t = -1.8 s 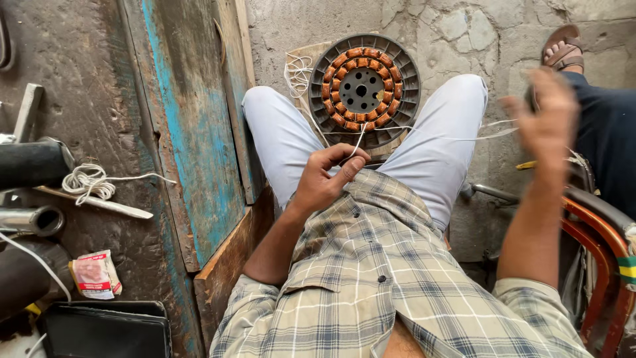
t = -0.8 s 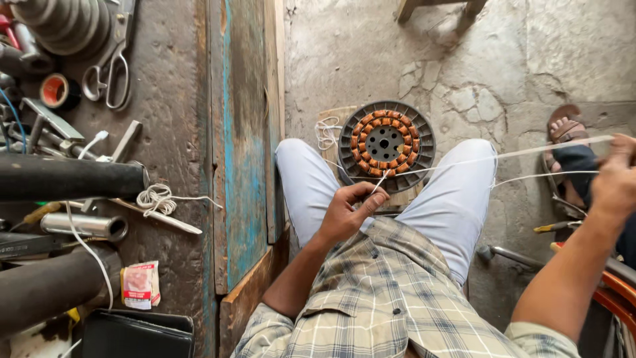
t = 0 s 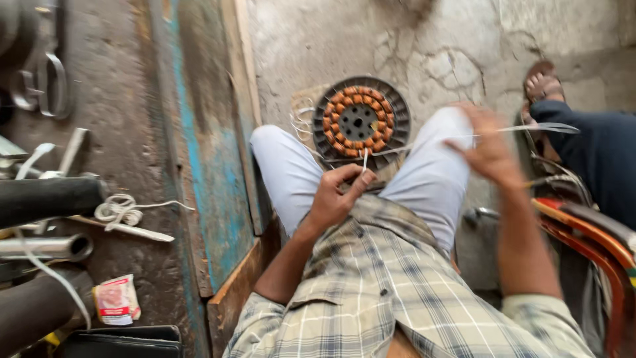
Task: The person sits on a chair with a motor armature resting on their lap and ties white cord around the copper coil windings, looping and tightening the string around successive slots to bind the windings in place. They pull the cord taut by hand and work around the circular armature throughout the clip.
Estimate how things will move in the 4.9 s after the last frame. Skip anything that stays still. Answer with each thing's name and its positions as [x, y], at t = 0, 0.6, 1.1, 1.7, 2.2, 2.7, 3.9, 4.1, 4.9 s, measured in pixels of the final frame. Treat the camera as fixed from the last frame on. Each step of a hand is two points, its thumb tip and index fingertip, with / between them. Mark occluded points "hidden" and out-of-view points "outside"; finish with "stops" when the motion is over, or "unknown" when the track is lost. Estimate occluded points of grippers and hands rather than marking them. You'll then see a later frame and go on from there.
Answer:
white binding cord: [407, 148] [422, 140] [443, 137] [425, 135] [470, 115] [492, 129] [524, 143] [510, 148] [443, 153]
left hand: [369, 177]/[371, 177] [400, 166]/[400, 164] [391, 161]/[392, 159] [395, 156]/[396, 154] [405, 142]/[405, 142] [403, 149]/[402, 147] [430, 164]/[432, 162] [437, 166]/[439, 165] [441, 163]/[451, 164]
right hand: [451, 148]/[461, 118] [450, 143]/[457, 123] [496, 128]/[508, 102] [446, 145]/[452, 118] [529, 95]/[555, 71] [614, 109]/outside outside [581, 118]/[597, 109] [450, 174]/[455, 161]

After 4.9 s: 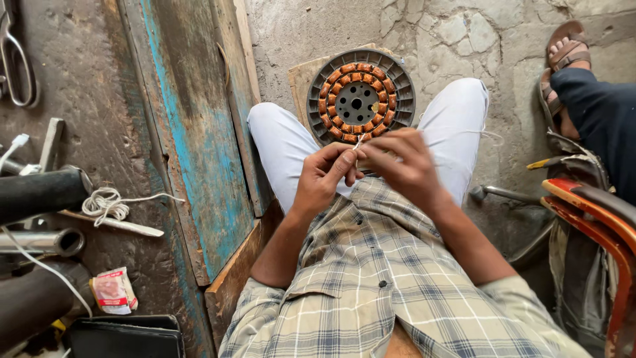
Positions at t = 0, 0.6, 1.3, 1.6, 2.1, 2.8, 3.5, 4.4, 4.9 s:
white binding cord: [359, 144] [392, 118] [357, 108] [344, 109] [336, 109] [350, 101] [367, 155] [356, 152] [337, 141]
left hand: [350, 156]/[363, 156] [365, 156]/[365, 144] [350, 141]/[346, 143] [341, 141]/[337, 141] [334, 146]/[333, 147] [341, 144]/[336, 150] [344, 151]/[334, 157] [351, 153]/[343, 157] [344, 156]/[337, 161]
right hand: [371, 165]/[372, 153] [375, 162]/[379, 155] [349, 130]/[351, 123] [338, 130]/[335, 121] [324, 135]/[328, 124] [364, 114]/[380, 88] [413, 201]/[406, 182] [360, 162]/[363, 156] [321, 121]/[326, 117]

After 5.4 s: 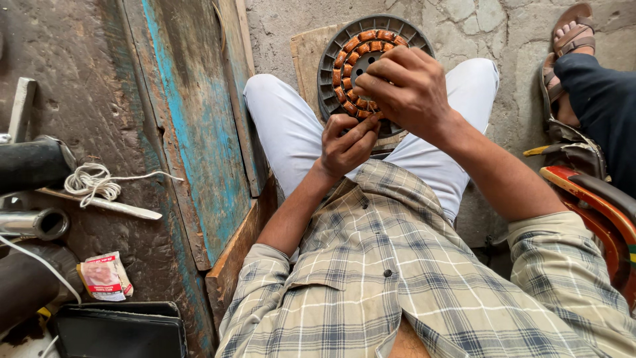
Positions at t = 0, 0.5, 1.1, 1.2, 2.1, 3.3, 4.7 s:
white binding cord: [372, 109] [382, 107] [429, 121] [475, 103] [465, 163] [450, 178] [434, 100]
left hand: [379, 127]/[376, 131] [389, 119]/[380, 118] [395, 109]/[390, 105] [394, 104]/[390, 100] [407, 171]/[407, 170] [345, 173]/[357, 181] [212, 93]/[197, 83]
right hand: [353, 93]/[362, 84] [373, 80]/[381, 73] [475, 140]/[475, 116] [548, 114]/[547, 96] [600, 110]/[583, 97] [553, 199]/[550, 184] [602, 104]/[613, 94]

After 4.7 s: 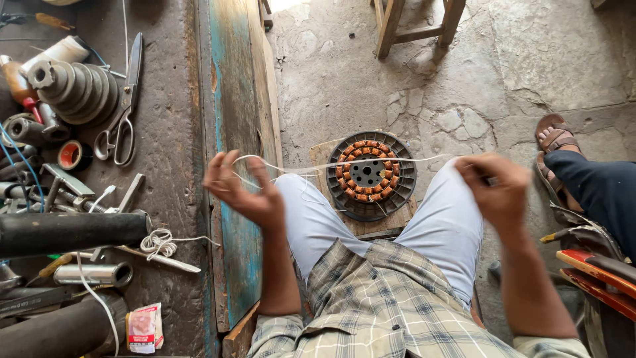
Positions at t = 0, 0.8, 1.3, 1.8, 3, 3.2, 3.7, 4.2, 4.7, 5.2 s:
white binding cord: [353, 162] [363, 194] [367, 211] [356, 184] [373, 205] [359, 172] [366, 195] [387, 212] [383, 222] [375, 199]
left hand: [247, 161]/[242, 157] [366, 225]/[371, 204] [373, 227]/[368, 199] [351, 202]/[338, 173] [372, 212]/[376, 196] [247, 167]/[263, 174] [277, 203]/[318, 198] [369, 214]/[371, 209] [385, 231]/[386, 213] [372, 214]/[361, 176]
right hand: [452, 163]/[454, 157] [385, 223]/[385, 212] [383, 226]/[385, 215] [395, 214]/[397, 205] [388, 212]/[388, 202] [429, 180]/[431, 171] [415, 204]/[413, 194] [404, 220]/[405, 211] [398, 223]/[398, 214] [399, 215]/[400, 206]

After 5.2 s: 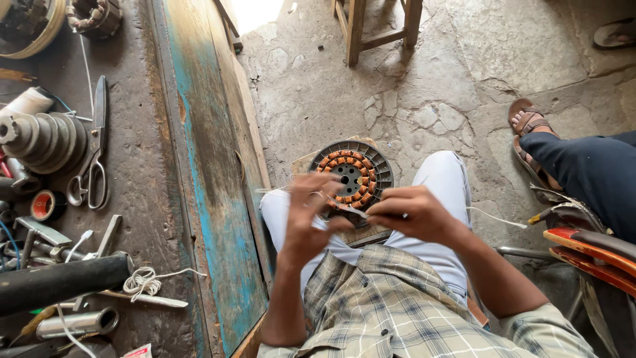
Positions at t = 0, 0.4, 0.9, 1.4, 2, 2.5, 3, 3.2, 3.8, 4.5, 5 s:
white binding cord: [350, 210] [330, 195] [339, 200] [352, 233] [402, 218] [343, 218] [341, 203] [341, 211] [344, 212] [330, 200] [328, 203]
left hand: [348, 225]/[332, 190] [243, 204]/[253, 204] [301, 214]/[293, 202] [330, 252]/[328, 245] [367, 242]/[360, 238] [339, 223]/[338, 204] [326, 212]/[321, 200] [333, 218]/[331, 208] [341, 220]/[338, 211] [344, 210]/[334, 210] [333, 210]/[329, 212]
right hand: [374, 222]/[374, 213] [406, 192]/[406, 184] [392, 210]/[388, 201] [383, 219]/[379, 208] [416, 216]/[398, 209] [354, 224]/[351, 213] [366, 238]/[363, 226] [367, 227]/[364, 206] [354, 212]/[357, 204] [340, 185]/[341, 181] [333, 180]/[332, 173]

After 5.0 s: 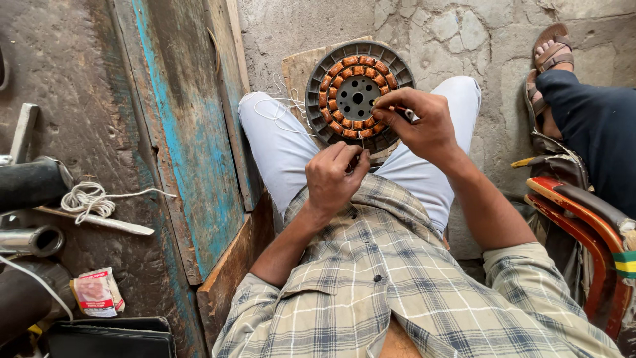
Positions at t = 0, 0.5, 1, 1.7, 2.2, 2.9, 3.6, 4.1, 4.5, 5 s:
white binding cord: [362, 142] [368, 135] [371, 163] [389, 162] [411, 143] [405, 147] [380, 160] [356, 166] [462, 151] [470, 132]
left hand: [366, 152]/[359, 153] [367, 149]/[367, 140] [382, 175]/[375, 169] [380, 208]/[384, 202] [378, 183]/[386, 180] [370, 179]/[375, 175] [356, 184]/[363, 180] [356, 191]/[362, 188] [326, 178]/[331, 178] [320, 175]/[329, 175]
right hand: [376, 113]/[378, 103] [373, 119]/[372, 106] [371, 160]/[373, 150] [418, 196]/[413, 182] [488, 100]/[522, 76] [418, 160]/[419, 123] [400, 180]/[396, 177] [394, 182]/[392, 165] outside outside

